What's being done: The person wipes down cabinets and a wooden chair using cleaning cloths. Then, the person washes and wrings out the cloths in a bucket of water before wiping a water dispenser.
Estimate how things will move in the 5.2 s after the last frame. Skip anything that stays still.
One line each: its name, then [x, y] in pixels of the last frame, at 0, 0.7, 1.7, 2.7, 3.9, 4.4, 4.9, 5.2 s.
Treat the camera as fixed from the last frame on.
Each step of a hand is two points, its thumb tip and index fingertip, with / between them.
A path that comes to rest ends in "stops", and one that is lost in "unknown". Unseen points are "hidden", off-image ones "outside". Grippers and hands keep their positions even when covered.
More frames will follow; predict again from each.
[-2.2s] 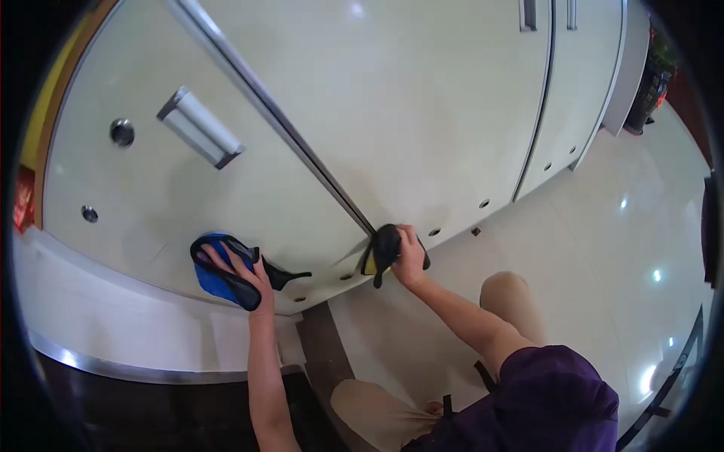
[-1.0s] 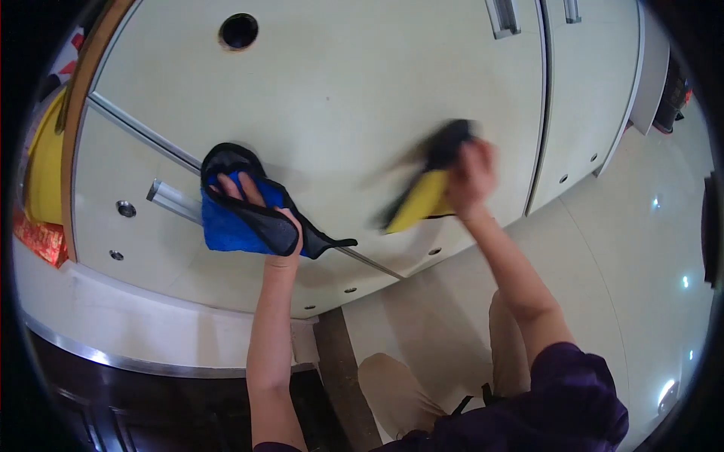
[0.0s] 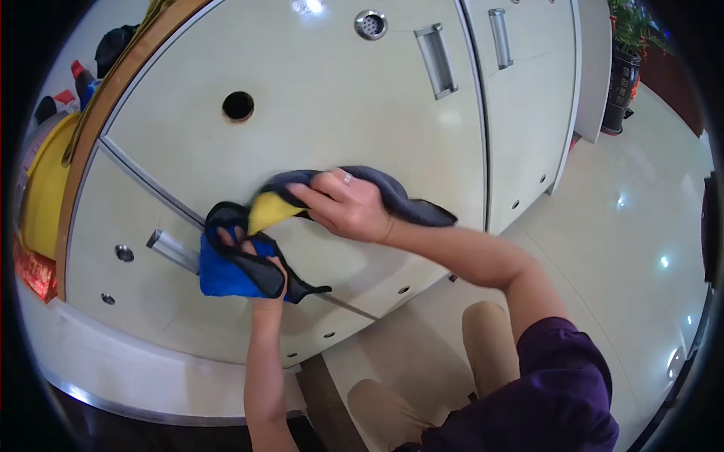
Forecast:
blue and gray cloth: [241, 260] [240, 260] [257, 272] [304, 224] [299, 228] [311, 227] [327, 224] [321, 225]
yellow and gray cloth: [334, 197] [318, 107] [355, 235] [440, 281] [374, 311] [448, 278] [466, 268] [479, 237]
left hand: [268, 250]/[233, 226] [273, 252]/[237, 226] [286, 262]/[253, 239] [326, 216]/[295, 183] [328, 221]/[293, 185] [333, 220]/[305, 188] [348, 218]/[317, 183] [342, 221]/[312, 187]
right hand: [327, 193]/[314, 184] [295, 101]/[266, 86] [323, 246]/[316, 220] [425, 287]/[428, 288] [396, 295]/[394, 297] [458, 268]/[457, 265] [478, 254]/[478, 254] [483, 227]/[485, 223]

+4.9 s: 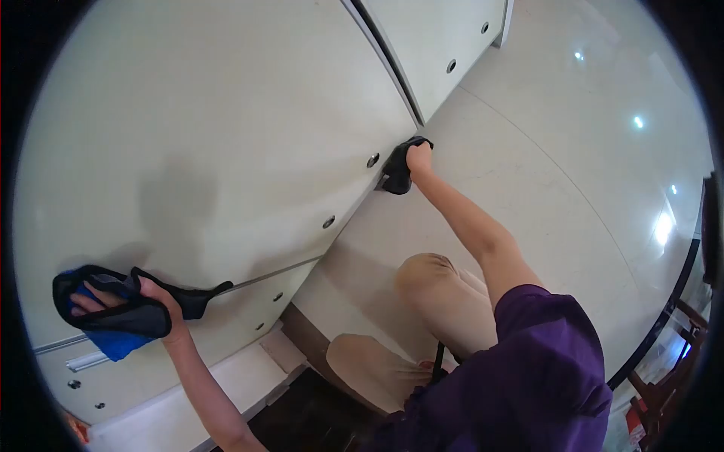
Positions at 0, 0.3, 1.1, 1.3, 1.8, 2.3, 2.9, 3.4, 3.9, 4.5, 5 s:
blue and gray cloth: [118, 312] [118, 310] [120, 311] [120, 312] [133, 320] [144, 313] [147, 307] [146, 306] [149, 300] [142, 311] [138, 304]
yellow and gray cloth: [402, 165] [398, 131] [343, 127] [304, 202] [293, 248] [336, 257] [345, 239] [340, 259] [334, 253] [352, 239] [409, 150]
left hand: [138, 274]/[84, 276] [139, 276]/[87, 277] [144, 278]/[91, 275] [141, 275]/[93, 276] [144, 274]/[92, 278] [143, 271]/[96, 273] [145, 276]/[98, 275] [148, 279]/[103, 278] [146, 278]/[103, 276] [162, 273]/[113, 270] [161, 265]/[112, 259]
right hand: [412, 144]/[413, 143] [400, 118]/[402, 110] [332, 146]/[338, 113] [327, 198]/[313, 189] [308, 229]/[297, 221] [334, 244]/[330, 236] [348, 220]/[348, 219] [328, 230]/[325, 226] [332, 239]/[325, 218] [349, 227]/[345, 226] [407, 137]/[405, 136]

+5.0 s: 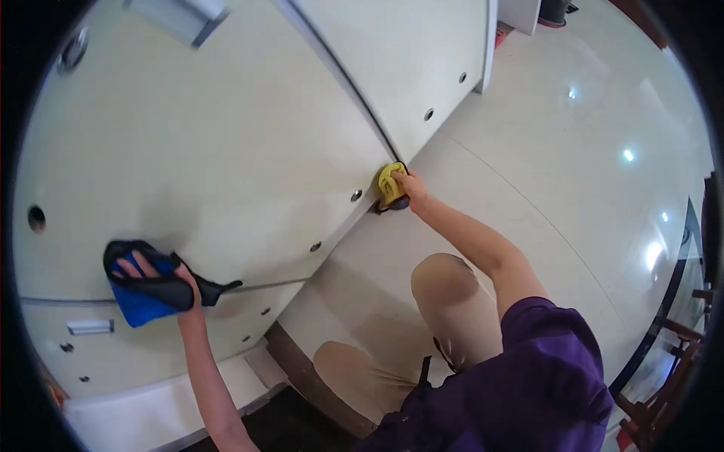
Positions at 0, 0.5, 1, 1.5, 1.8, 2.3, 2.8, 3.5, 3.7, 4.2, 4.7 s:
blue and gray cloth: [152, 285] [174, 69] [179, 69] [188, 61] [188, 57] [194, 48] [168, 78] [158, 99] [161, 97] [155, 92] [156, 91]
yellow and gray cloth: [391, 186] [395, 61] [414, 123] [448, 117] [457, 37] [473, 86] [435, 134] outside [462, 15] outside outside
left hand: [176, 256]/[135, 244] [205, 72]/[196, 11] [223, 68]/[181, 21] [222, 66]/[193, 15] [228, 66]/[197, 14] [235, 64]/[192, 13] [201, 87]/[180, 31] [204, 101]/[175, 51] [203, 102]/[178, 48] [204, 91]/[188, 33] [193, 80]/[190, 29]
right hand: [390, 175]/[389, 174] [363, 64]/[372, 37] [413, 114]/[415, 112] [450, 102]/[450, 106] [441, 28]/[452, 20] [482, 70]/[486, 74] [448, 117]/[449, 119] unknown

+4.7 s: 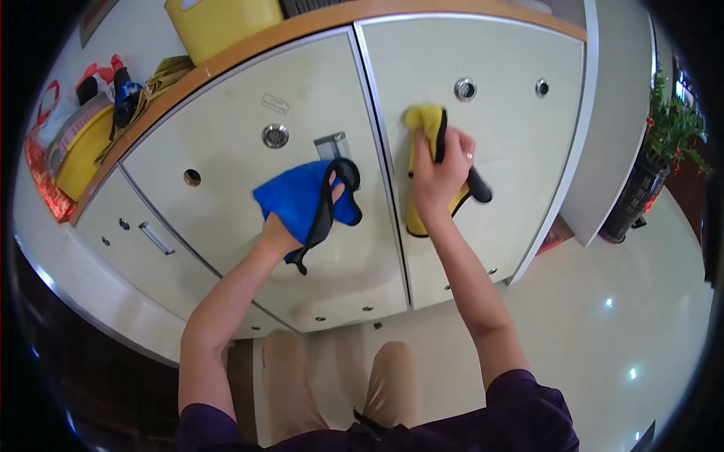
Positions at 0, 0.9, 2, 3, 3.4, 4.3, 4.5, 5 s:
blue and gray cloth: [308, 203] [330, 214] [454, 269] [472, 278] [465, 286] [468, 301] [483, 296] [471, 296]
yellow and gray cloth: [439, 167] [466, 140] [451, 146] [401, 102] [572, 100] [561, 139] [567, 99] [334, 45]
left hand: [327, 212]/[341, 186] [353, 216]/[350, 197] [470, 263]/[475, 253] [473, 262]/[474, 258] [470, 268]/[469, 267] [479, 283]/[477, 280] [482, 288]/[478, 285] [484, 283]/[480, 279]
right hand: [421, 143]/[432, 131] [459, 107]/[475, 92] [442, 163]/[437, 145] [398, 106]/[401, 78] [570, 77]/[573, 80] [552, 136]/[563, 117] [562, 96]/[570, 88] [323, 63]/[312, 43]

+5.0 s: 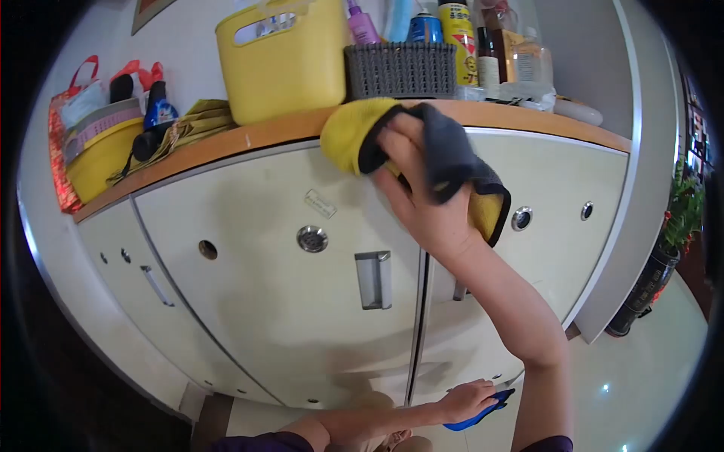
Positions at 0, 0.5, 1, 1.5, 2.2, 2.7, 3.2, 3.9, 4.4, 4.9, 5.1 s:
blue and gray cloth: [480, 411] [473, 426] [489, 432] [406, 421] [435, 398] [442, 389] [461, 400] [456, 407] [429, 391] [429, 404] [429, 400]
yellow and gray cloth: [413, 158] [380, 256] [436, 196] [444, 371] [497, 344] [584, 307] [594, 299] [559, 341] [544, 358] [474, 390] [389, 403]
left hand: [495, 401]/[491, 396] [489, 414]/[494, 404] [487, 430]/[483, 425] [424, 386]/[432, 390] [450, 359]/[459, 361] [445, 354]/[451, 359] [466, 368]/[470, 374] [460, 372]/[462, 369] [428, 376]/[428, 358] [432, 389]/[433, 366] [441, 369]/[435, 361]
right hand: [395, 176]/[389, 149] [358, 273]/[358, 261] [404, 200]/[405, 177] [421, 374]/[430, 361] [484, 344]/[504, 332] [610, 261]/[614, 259] [603, 273]/[611, 264] [558, 329]/[572, 320] [555, 343]/[560, 343] [482, 391]/[476, 390] [404, 402]/[396, 400]

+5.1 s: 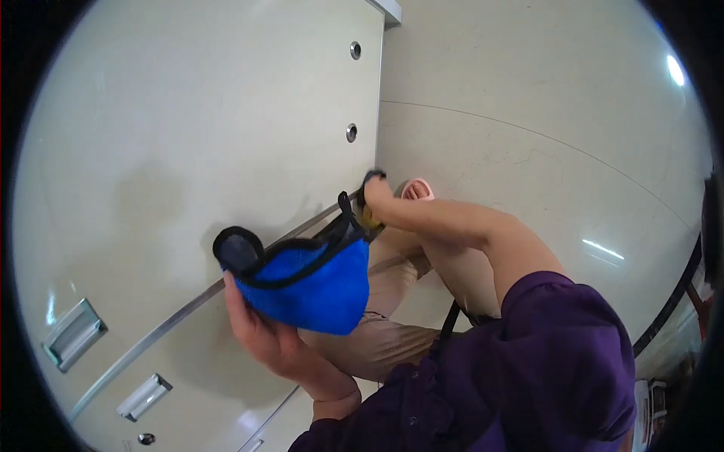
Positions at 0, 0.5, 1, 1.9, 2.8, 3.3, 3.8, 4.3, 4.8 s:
blue and gray cloth: [303, 280] [297, 289] [301, 274] [299, 271] [305, 268] [286, 280] [326, 277] [317, 290] [458, 281]
yellow and gray cloth: [369, 198] [366, 111] [341, 191] [356, 186] outside [401, 32] [375, 65] [472, 177] [554, 231]
left hand: [230, 285]/[233, 261] [223, 296]/[232, 271] [223, 288]/[230, 261] [222, 280]/[231, 256] [226, 276]/[236, 250] [212, 306]/[217, 280] [253, 297]/[250, 265] [240, 312]/[246, 283] [432, 272]/[441, 263]
right hand: [372, 180]/[369, 185] [366, 85]/[377, 94] [342, 171]/[353, 167] [360, 173]/[371, 168] outside outside [384, 60]/[381, 62] [472, 162]/[474, 168] [549, 226]/[553, 226]

